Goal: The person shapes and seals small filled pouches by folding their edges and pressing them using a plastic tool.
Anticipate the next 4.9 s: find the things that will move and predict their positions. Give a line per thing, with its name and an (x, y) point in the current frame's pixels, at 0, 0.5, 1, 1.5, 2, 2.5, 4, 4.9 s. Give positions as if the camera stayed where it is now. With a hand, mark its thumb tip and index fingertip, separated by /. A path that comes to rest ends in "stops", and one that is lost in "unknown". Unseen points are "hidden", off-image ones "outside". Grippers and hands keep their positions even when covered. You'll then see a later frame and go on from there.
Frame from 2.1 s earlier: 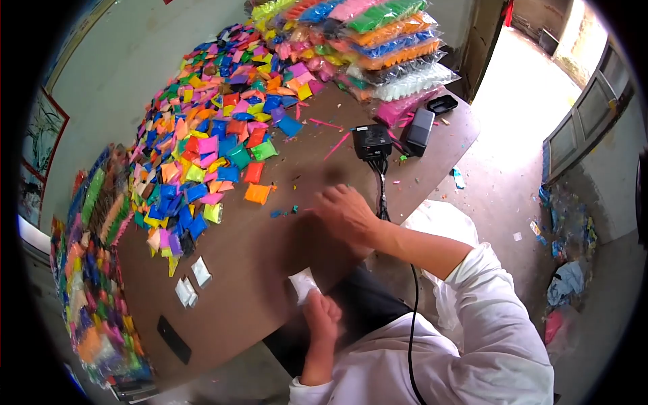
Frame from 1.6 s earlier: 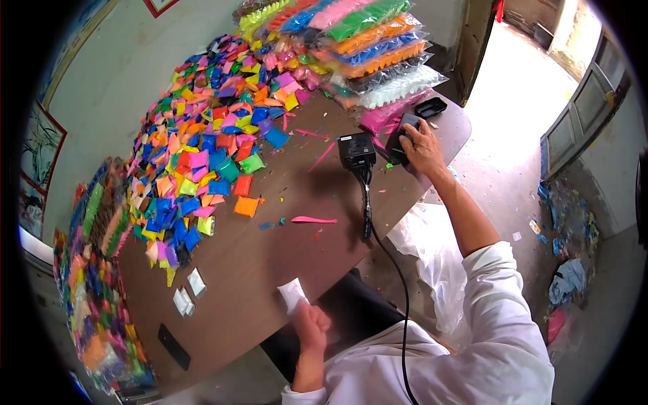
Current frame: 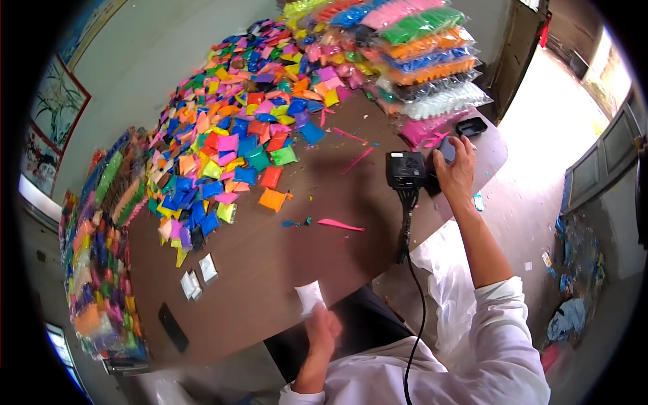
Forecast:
white filled pouch: (310, 297) (312, 298) (318, 305) (312, 298) (324, 306) (319, 304) (325, 311) (329, 316)
blue pouch: (312, 133) (312, 133) (312, 133) (312, 133) (312, 133) (312, 133) (309, 138) (329, 100)
left hand: (318, 303)/(324, 326) (318, 302)/(324, 323) (329, 315)/(335, 328) (320, 304)/(328, 323) (336, 323)/(336, 328) (330, 313)/(334, 330) (338, 325)/(340, 327) (343, 326)/(346, 331)
right hand: (440, 151)/(456, 140) (324, 123)/(326, 124) (333, 104)/(338, 103) (359, 117)/(362, 116) (317, 116)/(309, 107) (318, 112)/(318, 112) (294, 132)/(286, 119) (285, 122)/(285, 113)

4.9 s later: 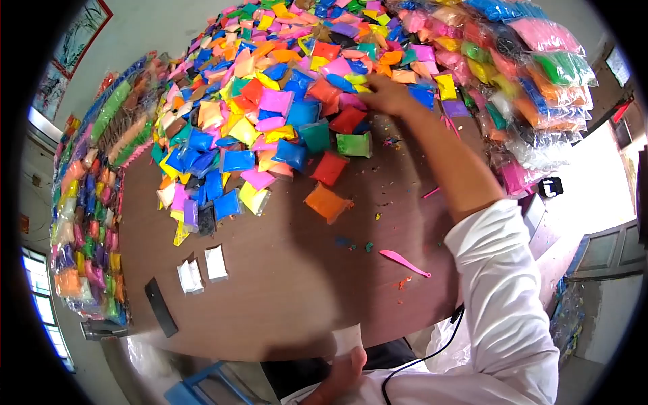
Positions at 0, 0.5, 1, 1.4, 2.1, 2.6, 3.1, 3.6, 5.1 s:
white filled pouch: (347, 339) (347, 339) (346, 334) (348, 332) (350, 332) (349, 332) (347, 332) (341, 341) (334, 347)
thin pink plastic tool: hidden hidden hidden hidden (344, 130) (336, 137) (383, 159) (383, 366) (358, 354)
light green pouch: (353, 145) (353, 145) (353, 145) (353, 145) (419, 159) (428, 160) stops
blue pouch: hidden (390, 93) (407, 125) (449, 178) (449, 178) (449, 178) (449, 178) hidden hidden
left hand: (361, 355)/(361, 359) (361, 351)/(361, 363) (361, 351)/(360, 357) (357, 344)/(359, 361) (361, 345)/(360, 354) (358, 344)/(360, 347) (355, 343)/(360, 366) (348, 349)/(350, 370) (345, 354)/(348, 374)
right hand: (361, 96)/(362, 83) (402, 98)/(400, 91) (406, 128)/(407, 120) (428, 130)/(431, 126) (383, 125)/(384, 130) (345, 134)/(341, 129) (398, 161)/(393, 158) (378, 365)/(384, 356) (350, 344)/(350, 338)

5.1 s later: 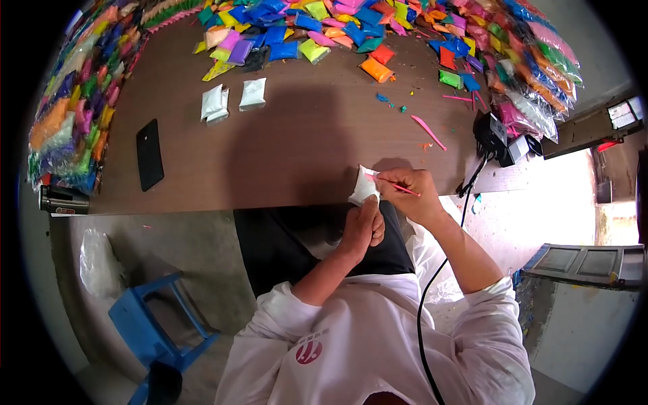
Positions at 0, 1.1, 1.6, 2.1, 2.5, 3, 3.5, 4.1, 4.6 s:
white filled pouch: (364, 186) (362, 182) (380, 146) (367, 154) (357, 195) (368, 184) stops
thin pink plastic tool: (395, 185) (391, 179) (390, 181) (397, 149) (388, 187) (402, 191) (397, 202) (406, 180) (403, 188)
right hand: (383, 183)/(381, 179) (382, 172)/(386, 173) (379, 176)/(382, 177) (383, 143)/(382, 141) (368, 191)/(370, 192) (393, 179)/(395, 176) (386, 191)/(386, 189) (397, 172)/(398, 171) (395, 179)/(397, 178)

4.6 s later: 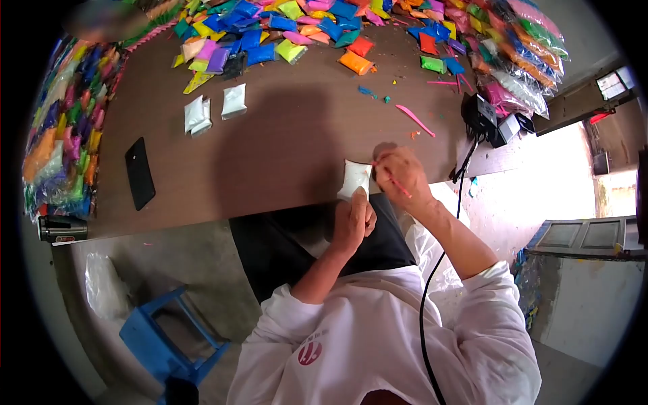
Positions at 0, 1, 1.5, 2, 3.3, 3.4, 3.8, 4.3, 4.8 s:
thin pink plastic tool: (393, 180) (394, 179) (395, 170) (402, 167) (401, 179) (384, 199) (375, 197) (371, 188) (384, 178)
right hand: (384, 172)/(386, 170) (384, 172)/(384, 169) (387, 163)/(387, 161) (394, 163)/(393, 161) (388, 172)/(389, 172) (371, 187)/(375, 186) (365, 187)/(367, 184) (353, 178)/(359, 175) (370, 172)/(377, 172)

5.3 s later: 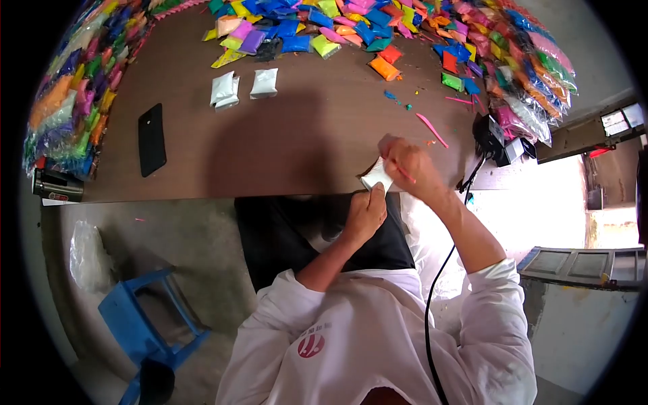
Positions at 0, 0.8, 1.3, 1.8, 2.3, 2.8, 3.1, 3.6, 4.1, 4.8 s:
white filled pouch: (376, 176) (372, 182) (381, 177) (388, 176) (390, 174) (390, 175) (390, 176) (385, 176) stops
thin pink plastic tool: (401, 170) (393, 188) (417, 187) (421, 185) (423, 182) (435, 173) (422, 185) (416, 195) (419, 164) (412, 165)
right hand: (393, 164)/(394, 160) (385, 180)/(389, 181) (404, 177)/(409, 179) (415, 173)/(418, 175) (422, 166)/(423, 168) (424, 164)/(426, 165) (413, 171)/(417, 174) (412, 174)/(413, 173) (404, 166)/(408, 165) (402, 161)/(404, 159)

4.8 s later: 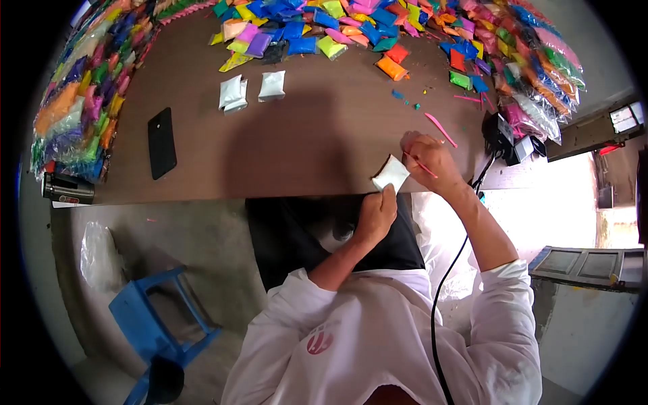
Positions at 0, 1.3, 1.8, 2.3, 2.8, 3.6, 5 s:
white filled pouch: (391, 175) (378, 187) (393, 182) (397, 185) (391, 177) (393, 177) (385, 175)
thin pink plastic tool: (420, 165) (399, 192) (426, 158) (431, 171) (433, 158) (434, 178) (420, 171)
left hand: (391, 189)/(392, 217) (389, 192)/(390, 217) (391, 194)/(388, 213) (396, 195)/(391, 211) (378, 185)/(393, 208) (393, 185)/(388, 211) (388, 188)/(379, 213)
right hand: (410, 161)/(412, 160) (390, 185)/(392, 185) (408, 158)/(413, 161) (409, 165)/(407, 174) (408, 162)/(410, 167) (423, 170)/(426, 168) (407, 165)/(410, 164)

